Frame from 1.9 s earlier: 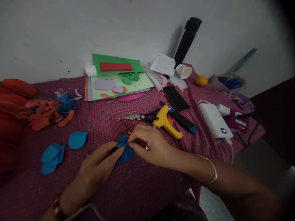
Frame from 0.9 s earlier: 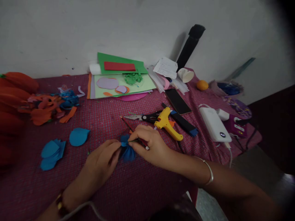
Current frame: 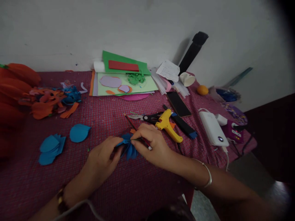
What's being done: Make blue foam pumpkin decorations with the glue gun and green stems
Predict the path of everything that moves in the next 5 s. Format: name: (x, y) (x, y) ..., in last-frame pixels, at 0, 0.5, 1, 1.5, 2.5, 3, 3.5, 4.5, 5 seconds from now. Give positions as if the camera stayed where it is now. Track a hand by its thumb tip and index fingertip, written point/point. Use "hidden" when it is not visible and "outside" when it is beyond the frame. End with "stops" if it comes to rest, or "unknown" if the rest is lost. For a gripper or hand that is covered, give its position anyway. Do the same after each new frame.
green foam leaf: (129, 143) (131, 142) (131, 142) (131, 143) (131, 141) (127, 132) (120, 140) (131, 142) (141, 133)
red pencil: (137, 131) (138, 132) (137, 133) (138, 133) (138, 132) (143, 125) (148, 125) (139, 133) (147, 127)
left hand: (120, 146)/(125, 144) (121, 147)/(125, 142) (124, 147)/(127, 142) (124, 146)/(129, 141) (126, 143)/(128, 148) (123, 140)/(124, 143) (120, 142)/(120, 145) (126, 146)/(130, 146) (121, 146)/(130, 142)
right hand: (133, 141)/(133, 144) (134, 142)/(134, 146) (134, 143)/(134, 146) (135, 142)/(133, 145) (136, 140)/(131, 140) (142, 134)/(135, 129) (146, 131)/(139, 128) (135, 142)/(135, 144) (143, 133)/(144, 137)

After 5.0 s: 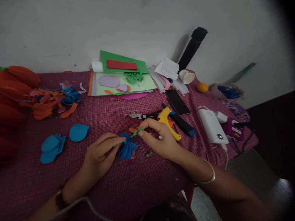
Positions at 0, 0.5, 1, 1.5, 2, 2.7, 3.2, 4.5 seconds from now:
green foam leaf: (137, 132) (135, 133) (135, 131) (132, 136) (133, 134) (133, 136) (134, 135) (144, 140)
red pencil: (144, 126) (142, 128) (141, 126) (138, 131) (139, 129) (139, 131) (140, 130) (149, 136)
left hand: (119, 144)/(127, 141) (117, 145)/(125, 142) (118, 144)/(124, 139) (123, 141)/(126, 143) (112, 147)/(117, 139) (114, 149)/(121, 146) (115, 146)/(121, 146) (113, 147)/(123, 145)
right hand: (139, 131)/(140, 135) (138, 133)/(137, 137) (137, 132)/(137, 135) (133, 138)/(133, 140) (135, 135)/(134, 137) (135, 137)/(134, 141) (136, 136)/(136, 139) (144, 137)/(146, 143)

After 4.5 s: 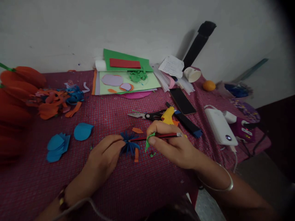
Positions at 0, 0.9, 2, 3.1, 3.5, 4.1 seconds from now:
green foam leaf: (149, 141) (131, 140) (129, 140) (130, 139) (124, 131) (126, 134)
red pencil: (154, 137) (140, 133) (139, 133) (139, 133) (145, 123) (143, 126)
left hand: (117, 147)/(126, 145) (120, 147)/(126, 144) (123, 145)/(127, 140) (126, 141)/(128, 125) (124, 138)/(122, 119) (121, 141)/(120, 132)
right hand: (148, 138)/(150, 145) (135, 139)/(134, 143) (133, 139)/(133, 141) (134, 138)/(132, 140) (140, 131)/(133, 131) (139, 138)/(136, 138)

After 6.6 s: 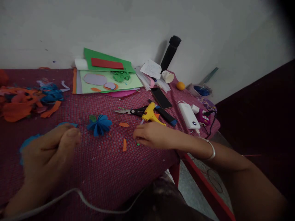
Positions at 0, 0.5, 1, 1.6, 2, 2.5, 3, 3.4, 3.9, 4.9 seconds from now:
green foam leaf: (93, 118) (93, 118) (93, 118) (93, 118) (93, 118) (93, 118) (93, 118) (93, 118) (93, 118) (94, 129)
small green foam stem piece: (138, 144) (130, 142) (113, 144) (113, 140) (112, 140) (112, 136) (111, 141) (109, 142) (111, 144) hidden
right hand: (138, 140)/(138, 142) (135, 143)/(134, 145) (116, 146)/(115, 147) (115, 142)/(115, 141) (115, 141)/(115, 142) (115, 137)/(116, 137) (112, 141)/(114, 141) (108, 143)/(114, 141) (113, 147)/(114, 145) (121, 132)/(121, 135)

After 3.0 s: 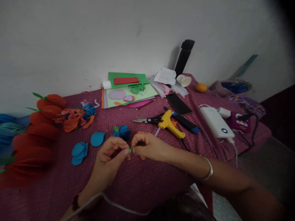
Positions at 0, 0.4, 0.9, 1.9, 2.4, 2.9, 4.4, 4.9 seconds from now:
blue foam pumpkin: (122, 133) (122, 133) (122, 133) (122, 134) (128, 139) (129, 138) (133, 143) (133, 144)
green foam leaf: (116, 129) (116, 129) (116, 129) (117, 138) (126, 150) (130, 153) (126, 141) (126, 138)
left hand: (128, 148)/(125, 146) (128, 147)/(125, 145) (129, 149)/(129, 145) (116, 140)/(117, 142) (119, 147)/(124, 145) (121, 148)/(127, 147) (131, 148)/(128, 150) (128, 151)/(134, 148)
right hand: (131, 150)/(134, 150) (128, 152)/(133, 150) (133, 155)/(133, 154) (139, 141)/(139, 145) (137, 144)/(138, 142) (134, 147)/(139, 147) (135, 141)/(135, 141) (136, 142)/(135, 139)

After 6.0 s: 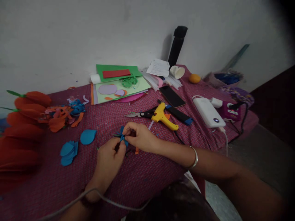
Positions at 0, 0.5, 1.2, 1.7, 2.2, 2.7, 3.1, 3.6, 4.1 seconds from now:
blue foam pumpkin: (123, 137) (121, 136) (118, 135) (117, 136) (117, 136) (117, 135) stops
green foam leaf: (117, 135) (114, 132) (110, 134) hidden hidden hidden (109, 136) (108, 136) (112, 136)
yellow glue gun: (162, 116) (162, 116) (165, 112) (140, 135) (139, 136) (139, 136) (139, 135) (138, 137) (153, 121)
left hand: (123, 142)/(124, 147) (123, 139)/(122, 146) (119, 141)/(115, 151) (118, 142)/(115, 150) (119, 142)/(116, 151) (120, 142)/(117, 150) (120, 141)/(117, 150) (120, 142)/(118, 150) (119, 140)/(115, 149)
right hand: (126, 139)/(123, 136) (125, 137)/(122, 135) (166, 120)/(166, 110) (143, 139)/(139, 130) (141, 141)/(137, 131) (140, 142)/(137, 132) (141, 142)/(137, 132) (140, 144)/(134, 133) (153, 126)/(145, 116)

